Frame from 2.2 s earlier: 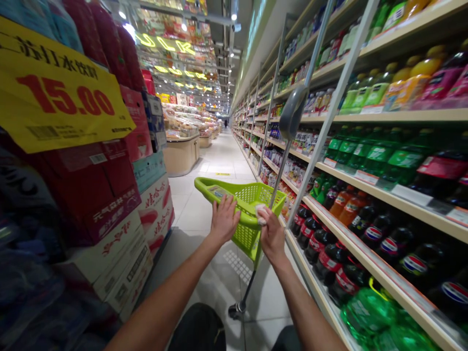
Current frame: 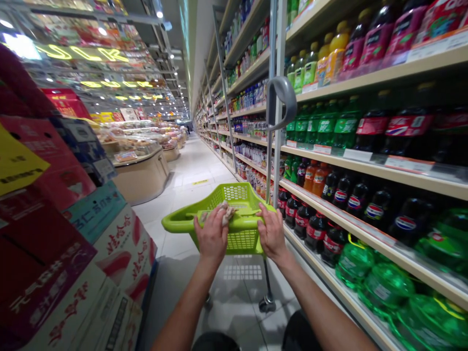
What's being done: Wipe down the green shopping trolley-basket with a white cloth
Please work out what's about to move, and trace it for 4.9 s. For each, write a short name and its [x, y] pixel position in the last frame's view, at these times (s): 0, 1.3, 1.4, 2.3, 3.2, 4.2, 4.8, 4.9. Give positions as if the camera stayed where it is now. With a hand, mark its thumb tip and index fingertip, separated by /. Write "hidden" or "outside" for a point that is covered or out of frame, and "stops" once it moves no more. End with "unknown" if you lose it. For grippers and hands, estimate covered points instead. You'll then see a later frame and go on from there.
white cloth: [227, 213] [195, 217] [194, 215] [252, 211] [243, 211] [254, 214] [248, 213] [222, 212]
left hand: [235, 223]/[238, 211] [199, 225]/[198, 214] [192, 224]/[191, 213] [241, 221]/[247, 211] [245, 223]/[244, 213] [244, 221]/[250, 213] [241, 223]/[247, 214] [218, 221]/[223, 212]

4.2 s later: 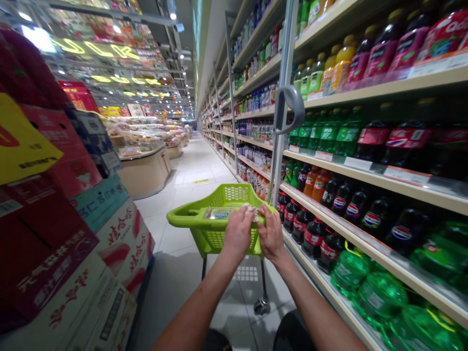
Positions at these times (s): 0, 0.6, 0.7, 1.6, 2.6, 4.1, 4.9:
green shopping trolley: [227, 220] [227, 221] [230, 221] [231, 220] [229, 222] [224, 231] [219, 229]
white cloth: [253, 213] [248, 212] [222, 210] [216, 209] [231, 211] [282, 212] [266, 215]
left hand: [243, 219]/[250, 212] [241, 220]/[247, 213] [218, 217]/[224, 210] [209, 217]/[214, 206] [224, 202]/[225, 192] [223, 217]/[223, 209] [225, 218]/[224, 209]
right hand: [260, 223]/[262, 203] [262, 222]/[265, 203] [263, 222]/[267, 203] [264, 223]/[266, 204] [229, 224]/[229, 205] [278, 217]/[272, 210] [267, 220]/[265, 213]

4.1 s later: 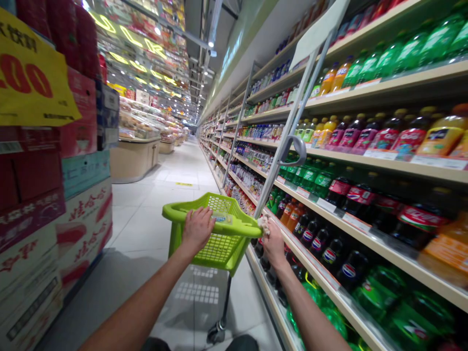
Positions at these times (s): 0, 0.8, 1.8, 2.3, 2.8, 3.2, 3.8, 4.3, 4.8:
green shopping trolley: [211, 231] [206, 229] [217, 223] [222, 224] [228, 224] [232, 227] [233, 226] [231, 227] [226, 228]
white cloth: [264, 227] [251, 225] [243, 222] [248, 218] [259, 217] [255, 215] [250, 217] [258, 218] [264, 222]
left hand: [214, 218]/[215, 212] [215, 220]/[215, 212] [223, 219]/[222, 212] [227, 222]/[227, 214] [224, 224]/[223, 214] [222, 225]/[220, 214] [223, 228]/[220, 221] [226, 235]/[225, 225] [240, 240]/[237, 225]
right hand: [260, 231]/[256, 224] [251, 229]/[250, 224] [252, 234]/[248, 218] [254, 231]/[251, 215] [257, 228]/[255, 213] [255, 226]/[253, 211] [252, 231]/[251, 214] [256, 235]/[257, 217] [266, 238]/[266, 221]

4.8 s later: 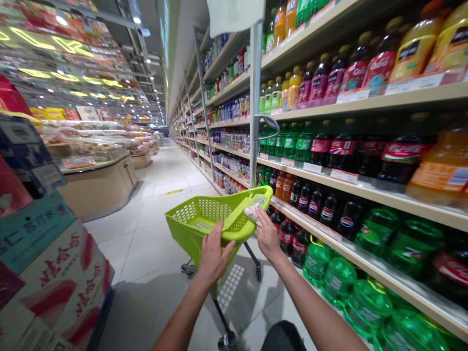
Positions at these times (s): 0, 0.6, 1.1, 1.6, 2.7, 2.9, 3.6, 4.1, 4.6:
green shopping trolley: [214, 234] [213, 237] [214, 238] [217, 239] [219, 241] [220, 240] [223, 245] [226, 244] [229, 243]
white cloth: [252, 212] [250, 226] [241, 237] [257, 258] [290, 205] [266, 224] [260, 226] [256, 229] [221, 249]
left hand: [232, 241]/[225, 225] [229, 244]/[230, 226] [224, 250]/[230, 230] [228, 254]/[233, 232] [229, 261]/[231, 239] [232, 262]/[234, 240] [226, 270]/[227, 247] [209, 275]/[210, 251] [188, 289]/[188, 263]
right hand: [259, 226]/[253, 210] [262, 238]/[253, 221] [249, 250]/[238, 238] [267, 265]/[255, 254] [290, 219]/[284, 204] [271, 232]/[262, 221] [265, 235]/[255, 224] [255, 239]/[247, 229] [227, 256]/[218, 246]

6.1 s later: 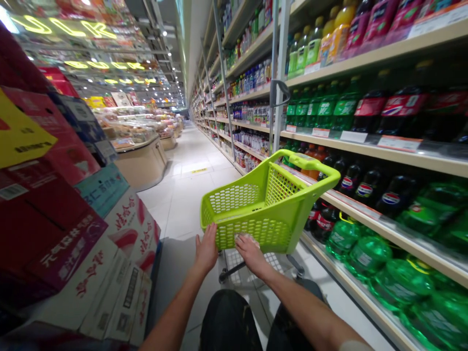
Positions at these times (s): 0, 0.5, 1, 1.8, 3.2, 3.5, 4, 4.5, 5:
white cloth: [241, 239] [250, 233] [261, 227] [282, 221] [304, 204] [324, 173] [299, 185] [275, 199] [265, 199]
left hand: [209, 246]/[217, 224] [218, 237]/[225, 218] [230, 233]/[236, 214] [252, 227]/[259, 210] [262, 226]/[266, 207] [256, 227]/[261, 209] [257, 227]/[261, 209] [256, 228]/[260, 209] [247, 230]/[248, 211]
right hand: [236, 247]/[230, 244] [243, 240]/[237, 238] [259, 237]/[252, 233] [281, 229]/[272, 224] [312, 213]/[300, 203] [318, 189]/[309, 178] [295, 199]/[285, 190] [281, 209]/[270, 200] [269, 211]/[258, 204]

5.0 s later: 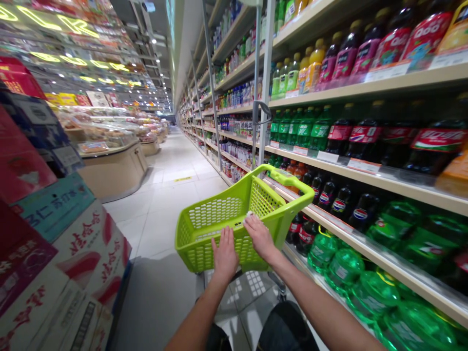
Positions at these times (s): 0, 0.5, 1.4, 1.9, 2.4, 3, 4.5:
white cloth: [249, 216] [250, 216] [252, 212] [251, 215] [242, 221] [241, 221] [217, 230]
left hand: [230, 251]/[232, 230] [221, 254]/[222, 232] [222, 257]/[224, 233] [225, 258]/[226, 233] [218, 260]/[218, 235] [212, 261]/[209, 237] [209, 238]/[216, 227]

